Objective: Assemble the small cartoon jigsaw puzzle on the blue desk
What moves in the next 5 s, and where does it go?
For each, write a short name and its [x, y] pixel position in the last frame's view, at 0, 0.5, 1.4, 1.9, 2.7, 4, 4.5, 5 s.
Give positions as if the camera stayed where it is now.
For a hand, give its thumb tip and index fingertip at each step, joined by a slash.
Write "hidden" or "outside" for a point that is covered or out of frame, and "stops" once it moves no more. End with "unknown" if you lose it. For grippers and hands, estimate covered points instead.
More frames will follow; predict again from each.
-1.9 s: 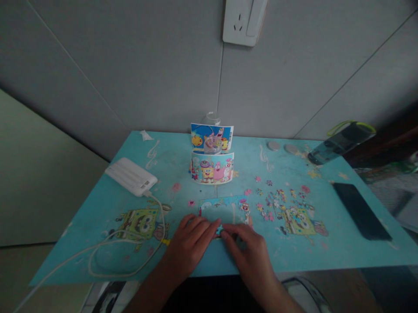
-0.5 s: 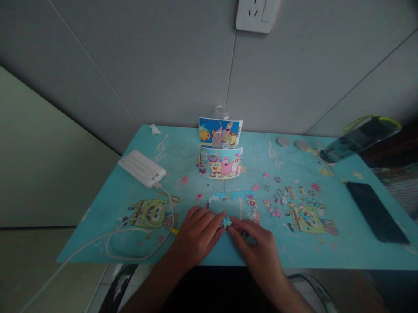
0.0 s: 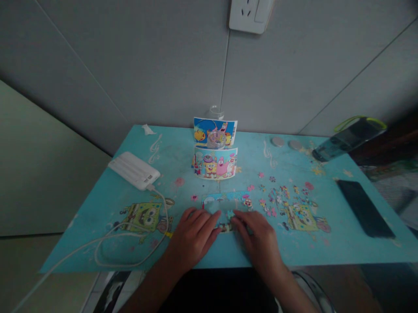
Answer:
light blue puzzle piece: [231, 214] [240, 200] hidden hidden hidden hidden hidden hidden
left hand: [218, 227]/[222, 213] [216, 226]/[222, 216] [214, 225]/[221, 217] [214, 225]/[221, 218] [211, 218]/[213, 206] [209, 217]/[213, 206] [203, 219]/[210, 209] [201, 233]/[206, 221]
right hand: [236, 221]/[232, 214] [245, 206]/[242, 197] [250, 206]/[246, 201] [245, 206]/[241, 201] [242, 211]/[237, 201] [241, 209]/[238, 200] [254, 216]/[249, 207] [258, 234]/[252, 223]

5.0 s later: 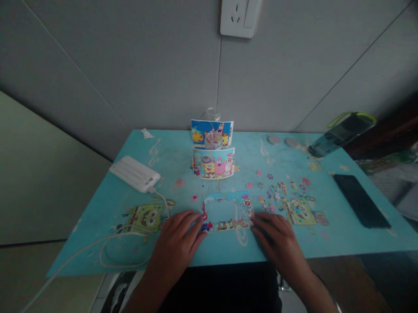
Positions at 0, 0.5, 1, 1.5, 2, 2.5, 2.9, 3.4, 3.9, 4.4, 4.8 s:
right hand: [257, 231]/[251, 220] [258, 230]/[250, 220] [258, 231]/[250, 221] [257, 230]/[249, 220] [273, 224]/[268, 216] [269, 216]/[267, 211] [270, 214]/[267, 210] [262, 202]/[259, 198] [286, 191]/[285, 188] [289, 190]/[287, 186] [280, 186]/[281, 185]

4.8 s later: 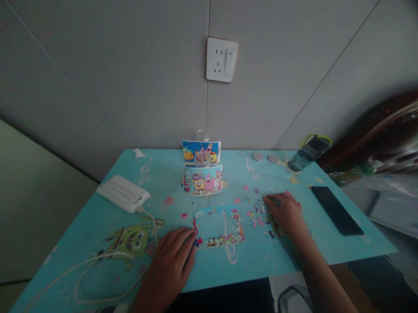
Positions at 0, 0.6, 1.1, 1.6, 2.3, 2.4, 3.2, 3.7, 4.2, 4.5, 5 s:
multicolored puzzle piece: hidden [227, 224] [215, 228] [215, 234] stops
pale yellow patterned puzzle piece: hidden hidden hidden hidden hidden hidden [275, 198] [266, 201] [215, 227] [209, 222] [205, 222]
right hand: [266, 199]/[267, 198] [234, 221]/[230, 220] [218, 227]/[213, 226] [218, 231]/[213, 232] [218, 233]/[215, 226] [222, 233]/[218, 227] [277, 199]/[277, 198] [269, 206]/[265, 201] [218, 225]/[215, 230] [213, 226]/[209, 225] [210, 224]/[204, 223]

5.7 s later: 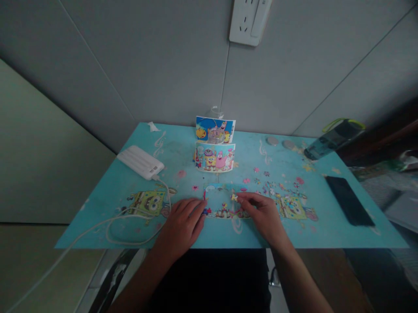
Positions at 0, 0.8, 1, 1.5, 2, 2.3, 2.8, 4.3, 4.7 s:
pale yellow patterned puzzle piece: [234, 197] [228, 214] [216, 213] [216, 209] [217, 211] [212, 208] [213, 207] [218, 203] [226, 205]
left hand: [203, 217]/[210, 203] [218, 218]/[219, 209] [210, 214]/[210, 209] [209, 214]/[216, 208] [208, 216]/[218, 210] [207, 214]/[214, 205] [213, 212]/[217, 200] [217, 207]/[221, 197] [222, 211]/[227, 201]
right hand: [240, 199]/[236, 196] [241, 216]/[237, 213] [280, 199]/[277, 196] [299, 202]/[299, 199] [275, 204]/[273, 203] [266, 206]/[264, 204] [263, 208]/[261, 202] [266, 207]/[264, 203] [287, 198]/[286, 195]

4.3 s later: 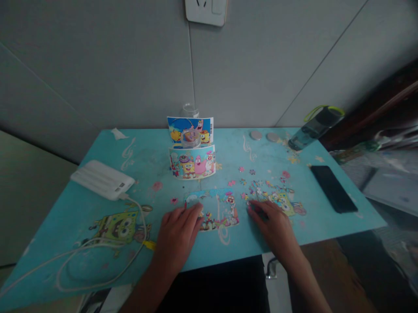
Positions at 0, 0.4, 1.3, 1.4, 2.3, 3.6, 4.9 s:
pale yellow patterned puzzle piece: [201, 214] [210, 215] [208, 214] [207, 214] hidden [193, 210] [196, 217]
bright yellow puzzle piece: hidden hidden [263, 194] [264, 194] [247, 198] [217, 201] [202, 217]
left hand: [200, 218]/[203, 206] [206, 222]/[210, 211] [204, 221]/[207, 210] [204, 221]/[207, 210] [203, 220]/[207, 209] [195, 219]/[204, 209] [199, 216]/[202, 217]
right hand: [253, 209]/[251, 204] [274, 196]/[272, 192] [266, 197]/[265, 194] [267, 197]/[266, 194] [252, 199]/[246, 196] [219, 204]/[214, 201] [206, 218]/[202, 218]

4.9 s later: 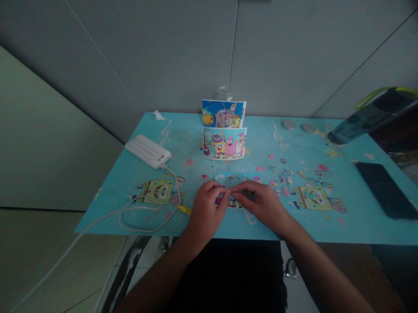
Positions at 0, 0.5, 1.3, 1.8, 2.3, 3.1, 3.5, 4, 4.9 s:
pale yellow patterned puzzle piece: [225, 192] [224, 201] [226, 199] [227, 199] [227, 199] [229, 200] [232, 200] [233, 195] hidden
bright yellow puzzle piece: [231, 193] [231, 194] [231, 196] [231, 195] [231, 194] [231, 202] [233, 206] [239, 200] [232, 200]
left hand: [229, 191]/[231, 194] [225, 206]/[226, 199] [228, 208]/[232, 204] [229, 208]/[233, 202] [227, 208]/[233, 199] [232, 204]/[230, 194] [236, 211]/[234, 192] [231, 206]/[231, 188] [228, 208]/[231, 195]
right hand: [235, 194]/[231, 194] [233, 193]/[231, 197] [233, 193]/[231, 198] [232, 195]/[231, 196] [241, 197]/[235, 197] [236, 204]/[229, 198] [237, 203]/[232, 200] [244, 196]/[240, 194] [265, 189]/[260, 188]

